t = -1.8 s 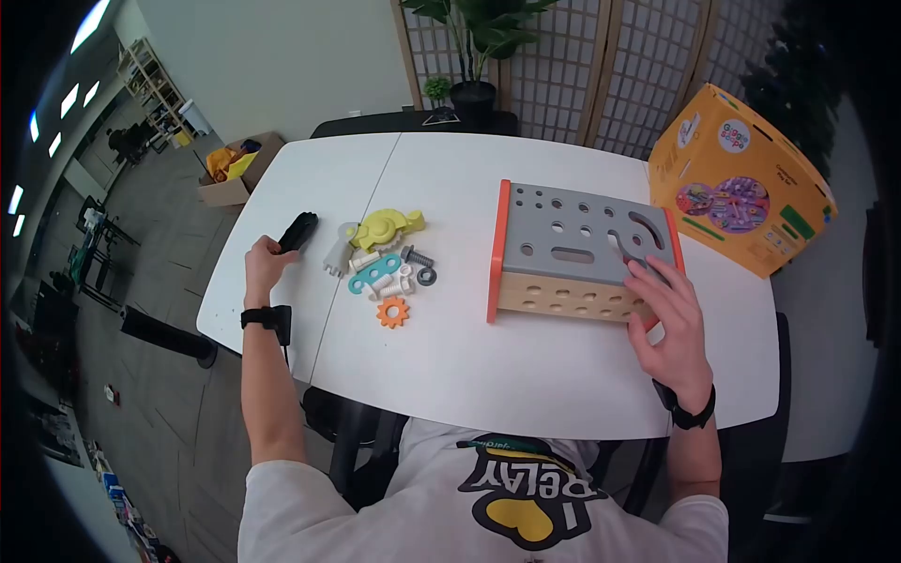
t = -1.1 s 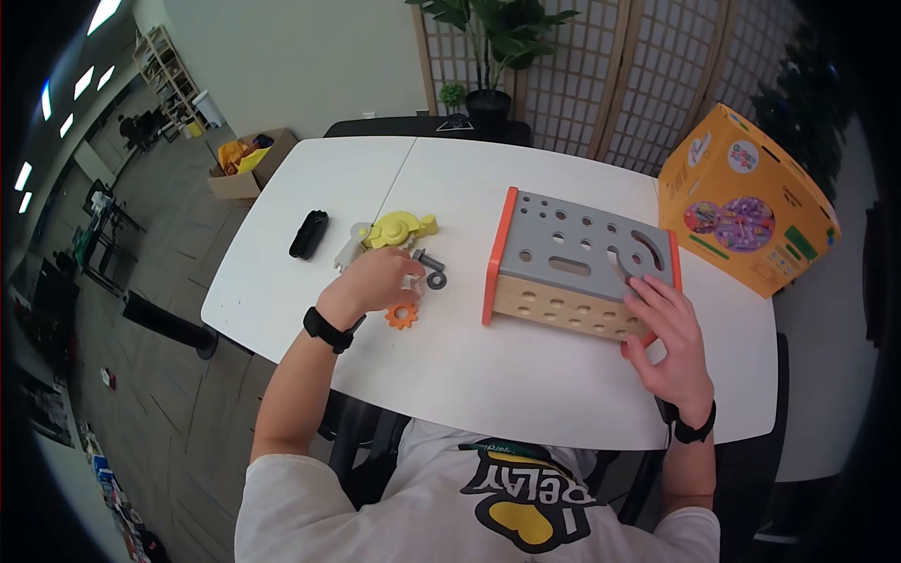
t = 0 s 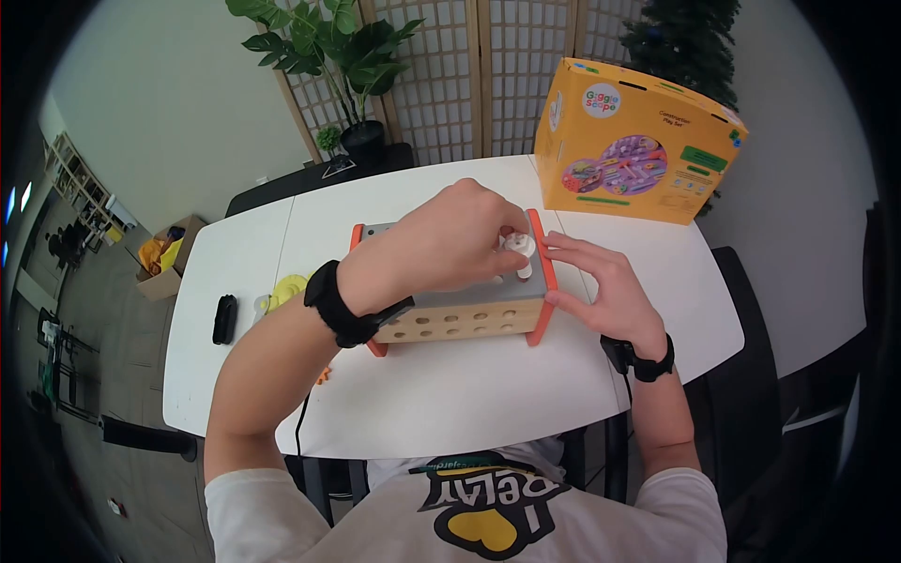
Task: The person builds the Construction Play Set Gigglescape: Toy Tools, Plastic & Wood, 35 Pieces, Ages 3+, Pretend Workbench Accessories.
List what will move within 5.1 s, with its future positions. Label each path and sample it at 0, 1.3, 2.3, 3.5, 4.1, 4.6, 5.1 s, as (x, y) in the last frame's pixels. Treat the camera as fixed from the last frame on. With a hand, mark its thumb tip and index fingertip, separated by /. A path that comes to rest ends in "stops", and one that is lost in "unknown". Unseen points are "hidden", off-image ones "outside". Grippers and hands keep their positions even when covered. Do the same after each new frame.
white toy bolt: (518, 251) (528, 262) (526, 275) hidden (528, 273) stops
left hand: (515, 264)/(513, 240) (540, 263)/(548, 247) (518, 259)/(511, 254) (521, 266)/(524, 256) (520, 271)/(531, 267) (523, 275)/(522, 266) (531, 273)/(521, 256)

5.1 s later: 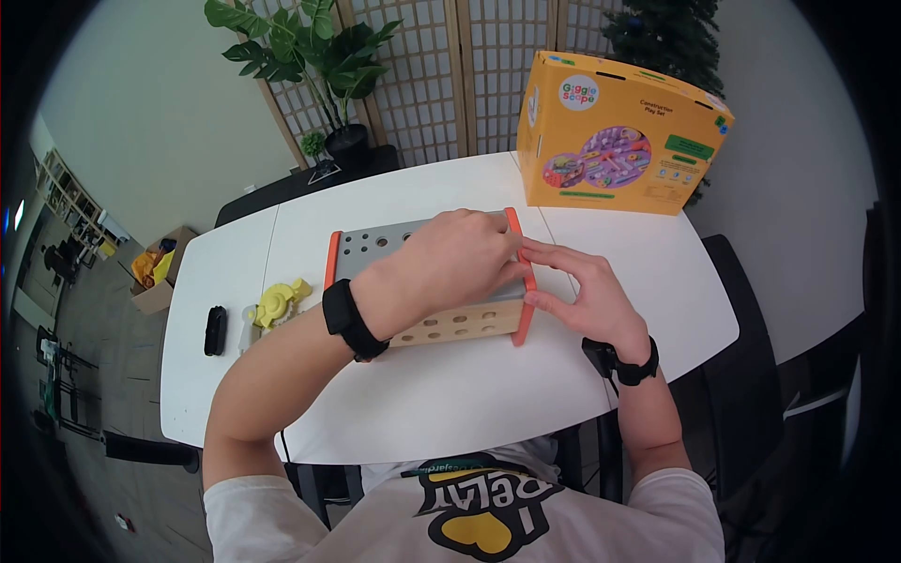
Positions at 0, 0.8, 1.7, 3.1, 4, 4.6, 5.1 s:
left hand: (510, 273)/(499, 257) (491, 276)/(501, 277) (510, 260)/(513, 249) (506, 273)/(485, 265) (490, 289)/(509, 290) (493, 295)/(511, 290) (508, 290)/(519, 279)

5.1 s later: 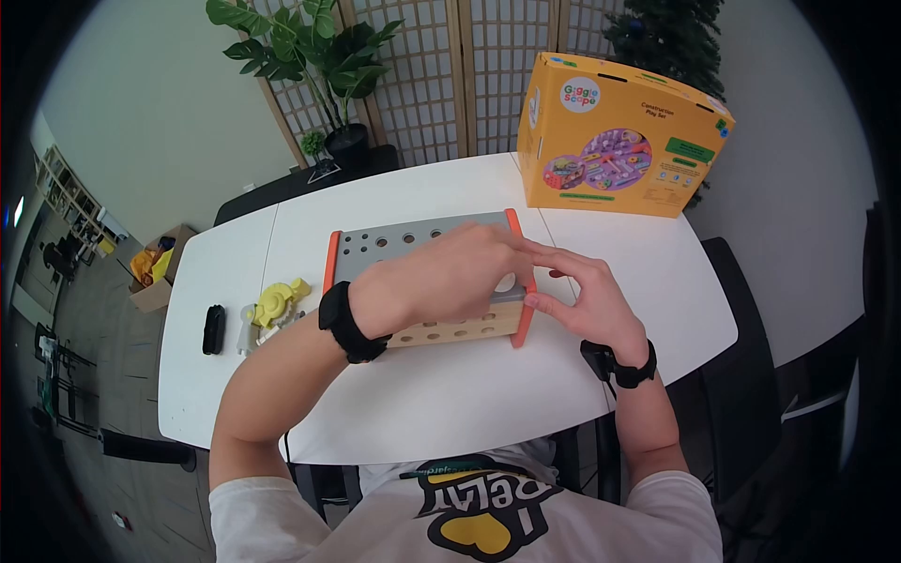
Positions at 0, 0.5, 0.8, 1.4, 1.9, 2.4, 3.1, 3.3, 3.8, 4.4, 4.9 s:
wooden toy workbench with orange ends: (436, 327) (436, 327) (405, 253) (365, 290) (358, 296) (373, 286) (388, 278) (387, 294) (440, 300) (448, 293) (443, 322)
white toy bolt: (505, 283) (482, 292) (469, 297) stops
gray toy bolt: hidden hidden hidden (303, 321) (307, 320) (358, 334) (405, 313) (397, 289) stops
left hand: (509, 291)/(521, 280) (502, 286)/(495, 273) (454, 301)/(462, 273) (283, 344)/(275, 337) (298, 332)/(301, 310) (359, 354)/(351, 336) (414, 332)/(383, 309) (404, 360)/(378, 329) (374, 390)/(412, 364) (411, 374)/(422, 360) (373, 352)/(363, 314)
right hand: (527, 303)/(525, 256) (534, 311)/(520, 257) (521, 320)/(509, 267) (483, 355)/(498, 297) (472, 357)/(490, 307) (464, 353)/(479, 303) (470, 351)/(483, 306) (496, 353)/(498, 311) (574, 276)/(559, 241) (573, 261)/(553, 231) (556, 248)/(544, 202)

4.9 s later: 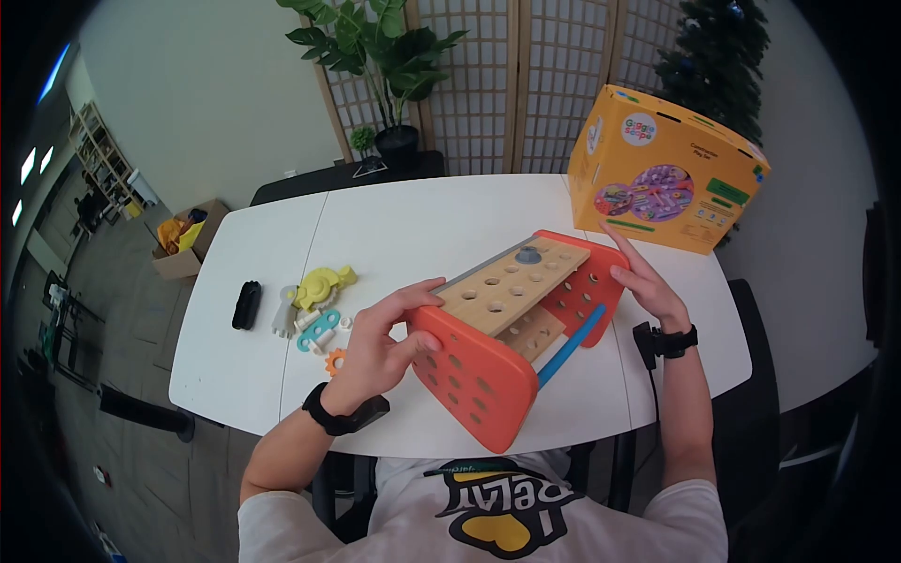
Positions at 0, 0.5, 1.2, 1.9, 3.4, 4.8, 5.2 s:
wooden toy workbench with orange ends: (518, 320) (506, 295) (491, 305) (497, 304) stops
gray toy bolt: (529, 255) (529, 255) (529, 255) (529, 255) (462, 286) stops
gray toy nut: (364, 326) (364, 326) (364, 326) (400, 292) (480, 284) stops
left hand: (444, 343)/(436, 305) (419, 329)/(409, 317) (423, 380)/(420, 369) (407, 302)/(412, 289) (450, 280)/(435, 287) stops
right hand: (611, 267)/(602, 225) (588, 244)/(576, 223) (539, 213)/(516, 200) (519, 222)/(508, 201) (495, 283)/(498, 275) (481, 289)/(479, 289) (479, 290)/(480, 290)

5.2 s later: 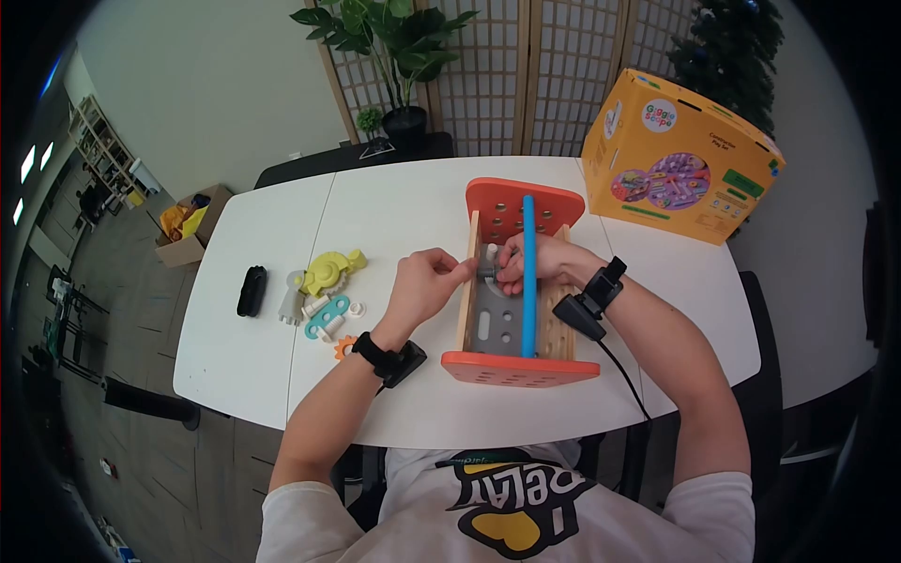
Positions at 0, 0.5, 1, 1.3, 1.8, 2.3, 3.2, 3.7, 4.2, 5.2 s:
right hand: (498, 274)/(498, 274) (492, 265)/(498, 277) (495, 258)/(501, 273) (494, 274)/(498, 269) (494, 251)/(500, 270) (494, 266)/(501, 289) (487, 260)/(497, 274) (490, 255)/(495, 273) (491, 260)/(495, 278) (487, 269)/(493, 278)

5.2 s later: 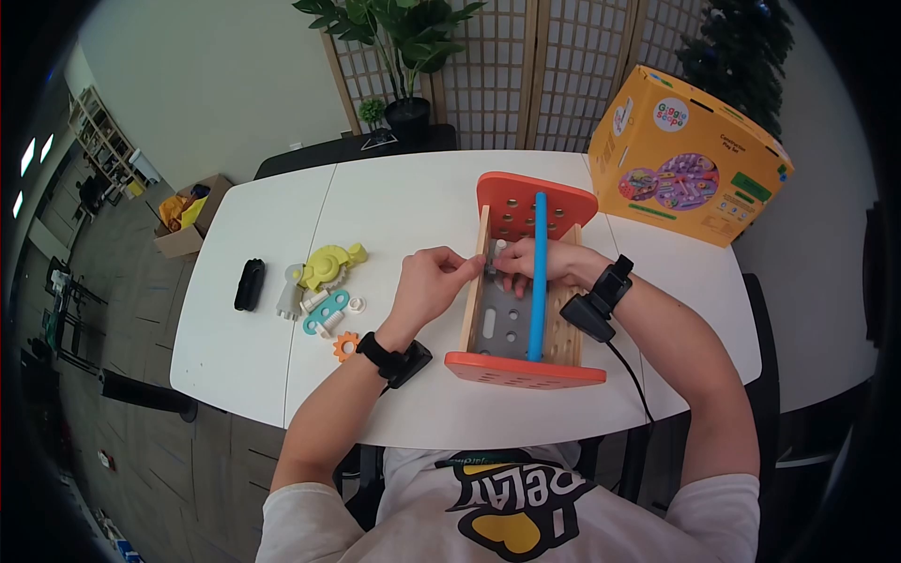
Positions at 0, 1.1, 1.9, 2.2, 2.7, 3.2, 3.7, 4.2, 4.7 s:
wooden toy workbench with orange ends: (528, 289) (528, 289) (528, 289) (528, 289) (528, 289) (528, 289) (528, 289) (514, 278) (485, 256)
left hand: (482, 260)/(461, 276) (482, 260)/(462, 275) (482, 260)/(462, 276) (482, 260)/(461, 275) (482, 260)/(461, 275) (482, 260)/(463, 275) (479, 273)/(470, 265) (436, 332)/(434, 306) (381, 240)/(399, 274)
right hand: (492, 266)/(498, 275) (492, 263)/(497, 273) (495, 270)/(497, 275) (493, 266)/(497, 272) (490, 270)/(496, 277) (490, 266)/(495, 282) (537, 259)/(531, 246) (583, 190)/(579, 193) (580, 197)/(560, 224)

